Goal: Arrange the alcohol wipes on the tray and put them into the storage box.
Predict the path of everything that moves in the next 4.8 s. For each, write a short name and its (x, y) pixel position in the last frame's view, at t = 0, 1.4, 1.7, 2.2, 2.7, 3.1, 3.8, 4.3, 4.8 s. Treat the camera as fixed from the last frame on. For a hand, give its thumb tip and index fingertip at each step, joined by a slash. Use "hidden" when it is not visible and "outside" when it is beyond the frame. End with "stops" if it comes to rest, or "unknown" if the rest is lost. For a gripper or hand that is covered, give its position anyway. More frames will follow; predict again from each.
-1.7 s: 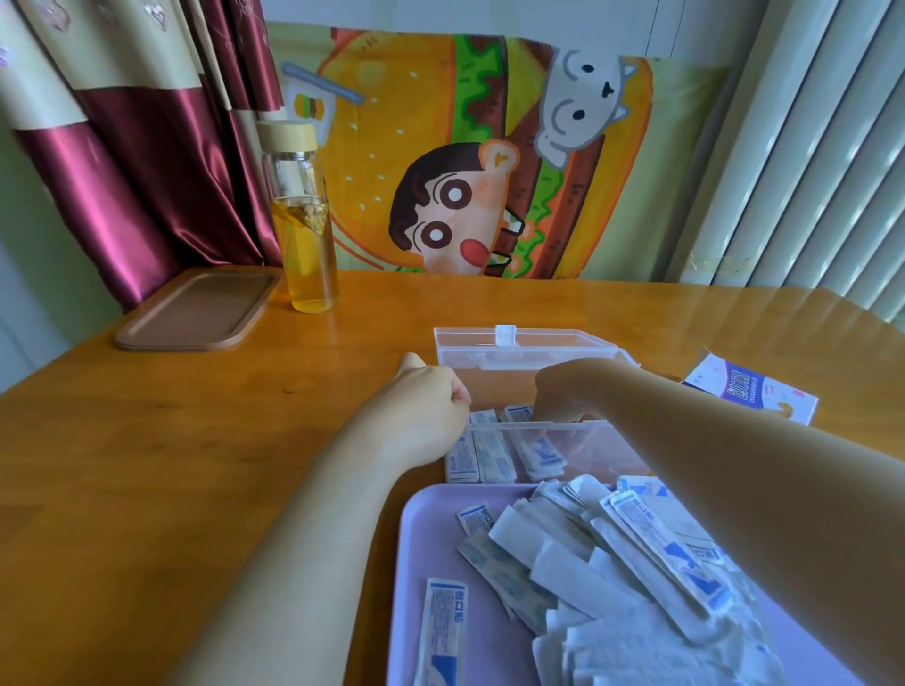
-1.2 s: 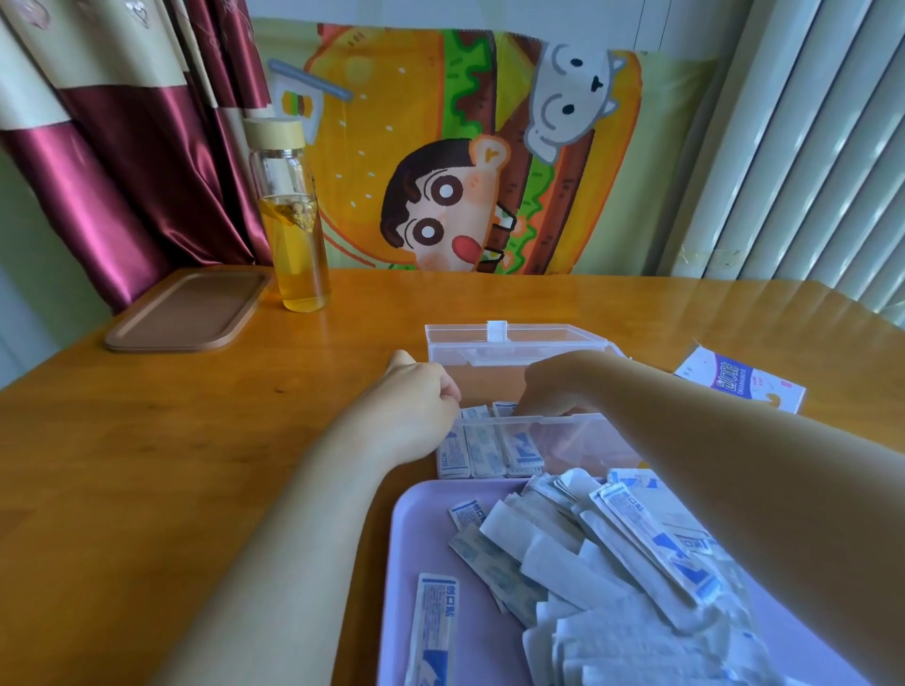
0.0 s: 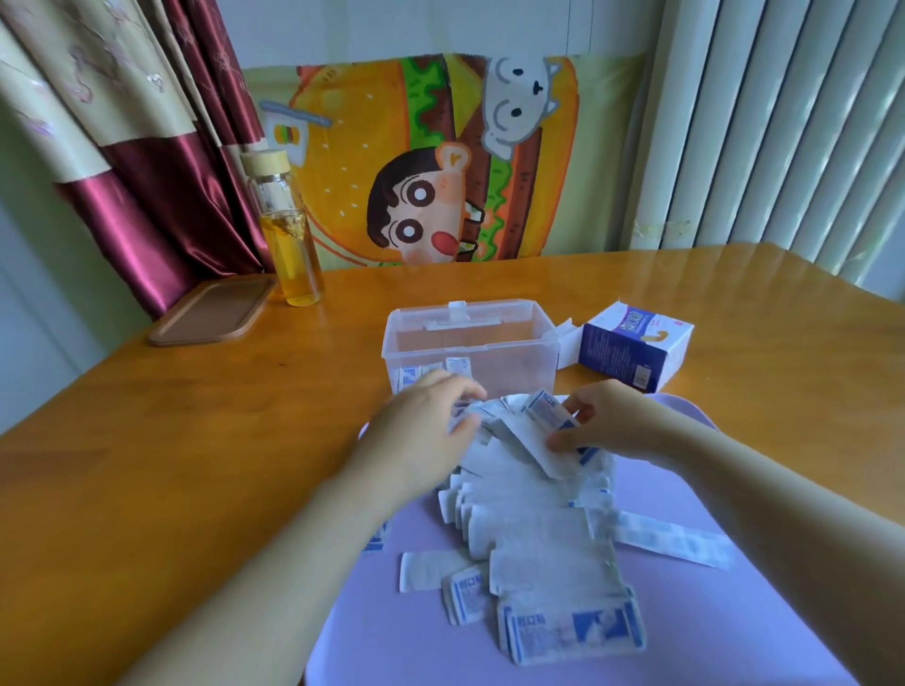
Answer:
stack of blue-and-white wipe packets: (557, 427) (537, 418) (527, 422) (426, 420) (418, 441) (445, 457) (512, 442) (512, 443) (508, 450)
left hand: (476, 409)/(487, 394) (510, 389)/(541, 390) (513, 395)/(529, 385) (430, 388)/(453, 374) (430, 403)/(451, 390) (471, 413)/(488, 414) (518, 438)/(526, 435) (517, 404)/(551, 406) (509, 404)/(548, 408)
right hand: (540, 443)/(554, 427) (541, 404)/(537, 404) (528, 406)/(523, 406) (467, 454)/(497, 426) (563, 664)/(556, 589) (538, 459)/(521, 473) (531, 436)/(502, 428) (522, 433)/(504, 423) (493, 444)/(500, 429)

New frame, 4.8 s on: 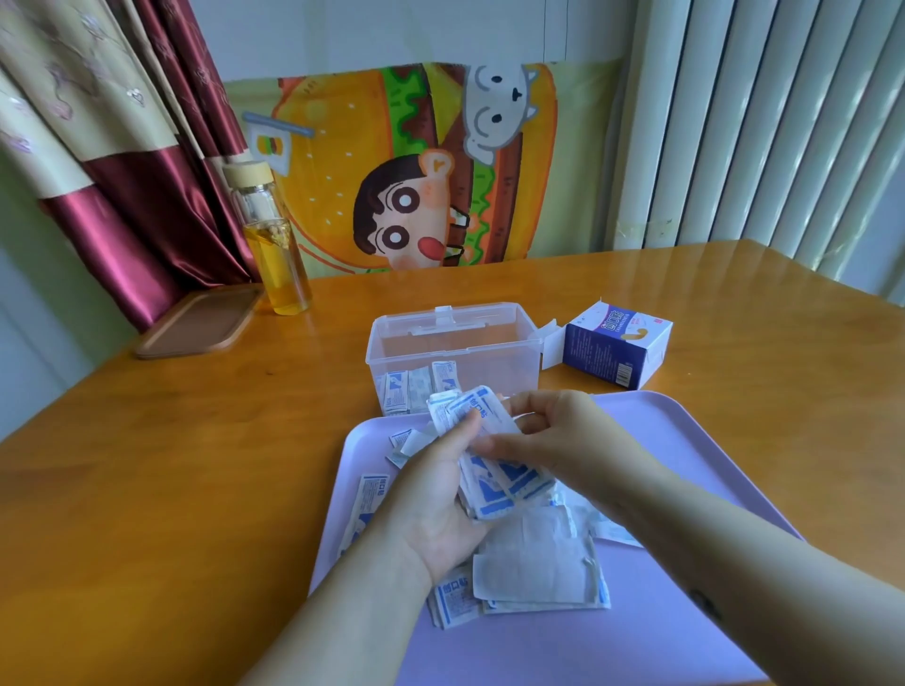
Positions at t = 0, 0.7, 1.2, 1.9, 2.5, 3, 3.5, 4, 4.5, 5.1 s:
stack of blue-and-white wipe packets: (486, 450) (491, 445) (467, 445) (497, 407) (487, 365) (430, 291) (404, 279) (465, 325) (477, 372) (472, 382)
left hand: (487, 405)/(524, 408) (484, 405)/(521, 414) (484, 408)/(508, 397) (539, 414)/(554, 401) (517, 376)/(538, 376) (450, 305)/(462, 306) (429, 294)/(416, 240) (399, 324)/(413, 312) (407, 348)/(415, 338) (406, 345)/(406, 324)
right hand: (472, 445)/(479, 430) (514, 414)/(495, 436) (464, 485)/(465, 408) (485, 504)/(454, 388) (472, 443)/(445, 356) (456, 305)/(450, 288) (407, 297)/(386, 309) (468, 314)/(480, 327) (477, 357)/(491, 353) (470, 356)/(482, 351)

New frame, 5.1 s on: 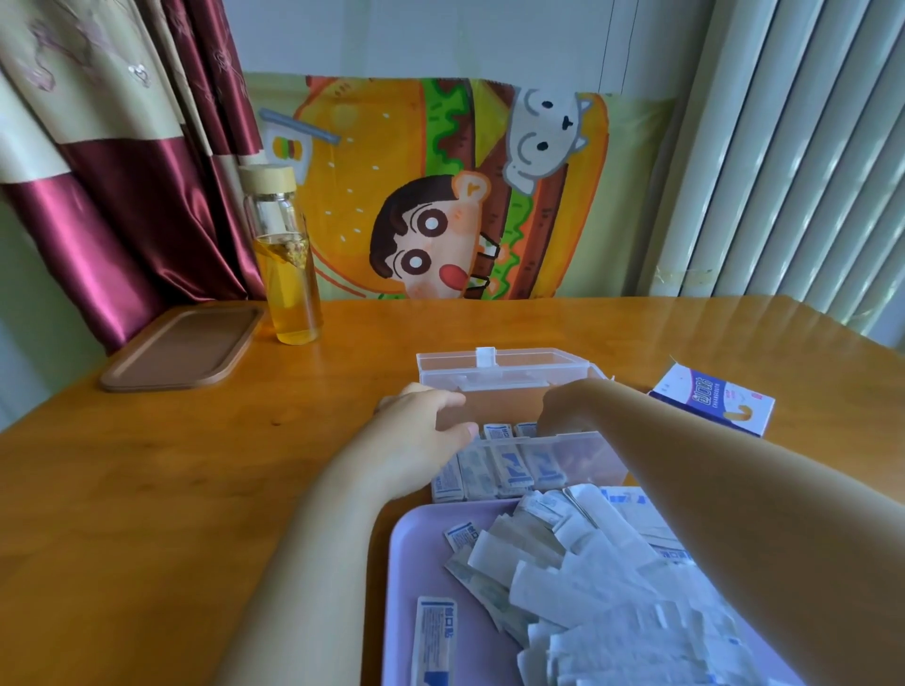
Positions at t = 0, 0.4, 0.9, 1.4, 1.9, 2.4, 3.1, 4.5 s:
bundle of blue-and-white wipe packets: hidden hidden hidden outside outside outside (644, 537) (602, 526)
left hand: (476, 415)/(468, 383) (478, 415)/(469, 379) (477, 406)/(474, 375) (472, 640)/(453, 569) outside outside (674, 565)/(658, 527) (581, 506)/(589, 493)
right hand: (535, 424)/(542, 414) (537, 418)/(544, 403) (554, 412)/(551, 390) outside outside outside/(746, 624) (627, 543)/(618, 539) (605, 513)/(583, 509)

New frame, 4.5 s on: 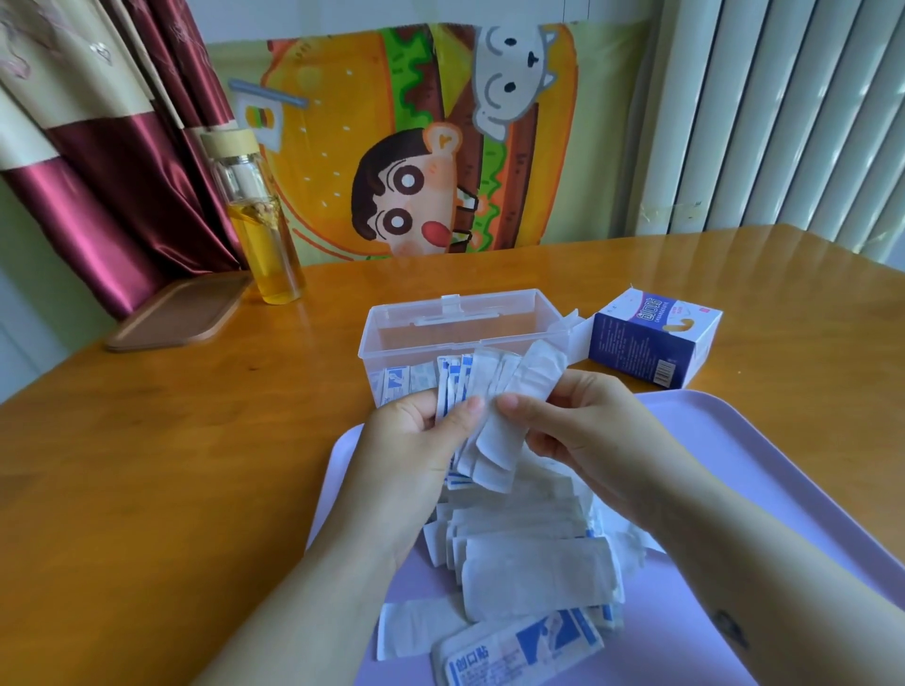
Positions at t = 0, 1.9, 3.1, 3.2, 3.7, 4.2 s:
bundle of blue-and-white wipe packets: (492, 410) (485, 427) (435, 278) (434, 313) (402, 363) (406, 391)
left hand: (479, 397)/(494, 390) (519, 446)/(538, 439) (380, 302)/(388, 281) (374, 321)/(389, 316) (372, 334)/(392, 336) (378, 333)/(393, 349)
right hand: (496, 399)/(487, 404) (449, 520)/(417, 401) (431, 272)/(439, 282) (433, 313)/(443, 316) (401, 374)/(415, 357) (409, 378)/(420, 362)

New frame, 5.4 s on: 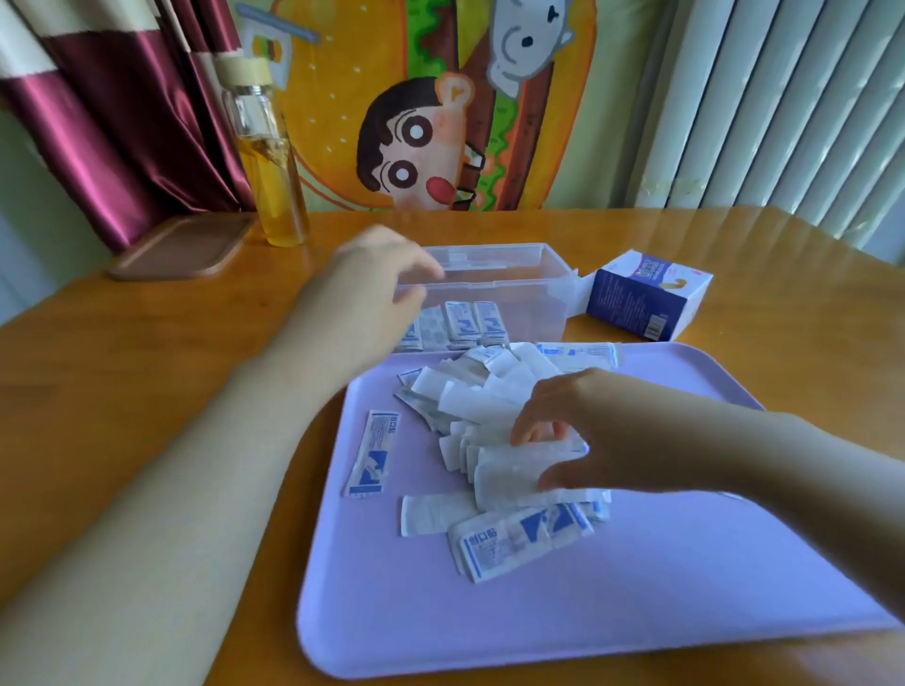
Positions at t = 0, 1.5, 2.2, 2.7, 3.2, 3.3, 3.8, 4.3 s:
bunch of white-backed wipe packets: hidden (706, 483) (563, 380) (404, 326) (391, 342) (389, 343) (393, 343) (519, 311)
left hand: (421, 277)/(442, 268) (478, 514)/(477, 500) (618, 363)/(598, 354) (414, 279)/(447, 267) (405, 298)/(432, 287) (401, 297)/(429, 288) (407, 295)/(437, 293) (538, 296)/(531, 309)
right hand: (525, 476)/(497, 438) (674, 492)/(666, 449) (558, 366)/(564, 386) (527, 443)/(511, 369) (484, 449)/(484, 353) (484, 442)/(481, 379) (527, 331)/(532, 332) (529, 314)/(559, 333)

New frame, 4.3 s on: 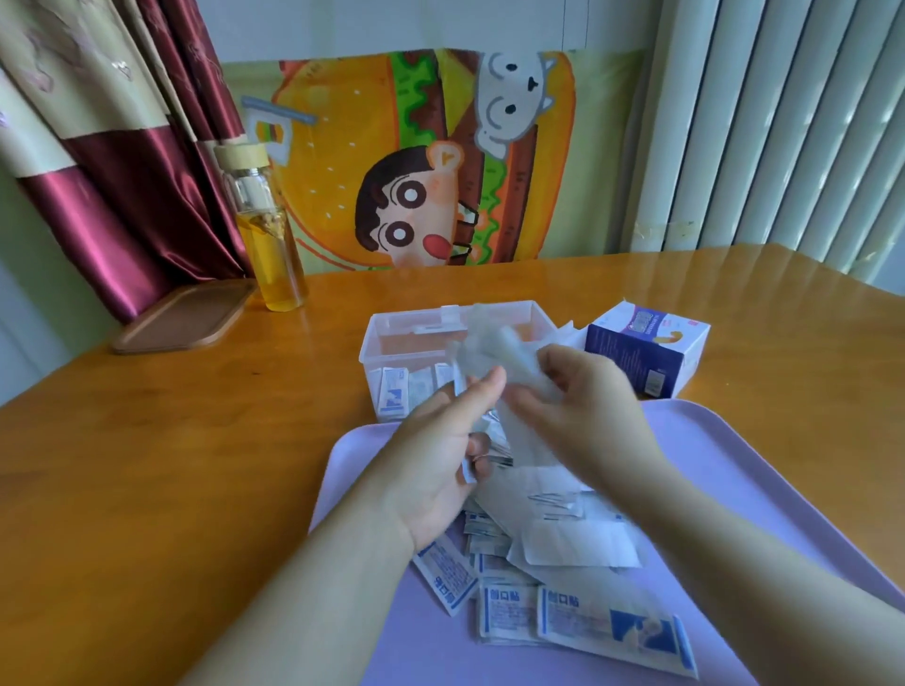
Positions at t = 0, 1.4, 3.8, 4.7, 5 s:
bunch of white-backed wipe packets: (495, 385) (441, 431) (491, 426) (506, 263) (502, 305)
left hand: (512, 371)/(507, 383) (463, 402)/(496, 393) (520, 444)/(530, 447) (507, 247)/(513, 255) (497, 299)/(502, 308)
right hand: (508, 386)/(539, 407) (535, 371)/(534, 352) (471, 473)/(454, 379) (532, 208)/(511, 210) (521, 263)/(509, 277)

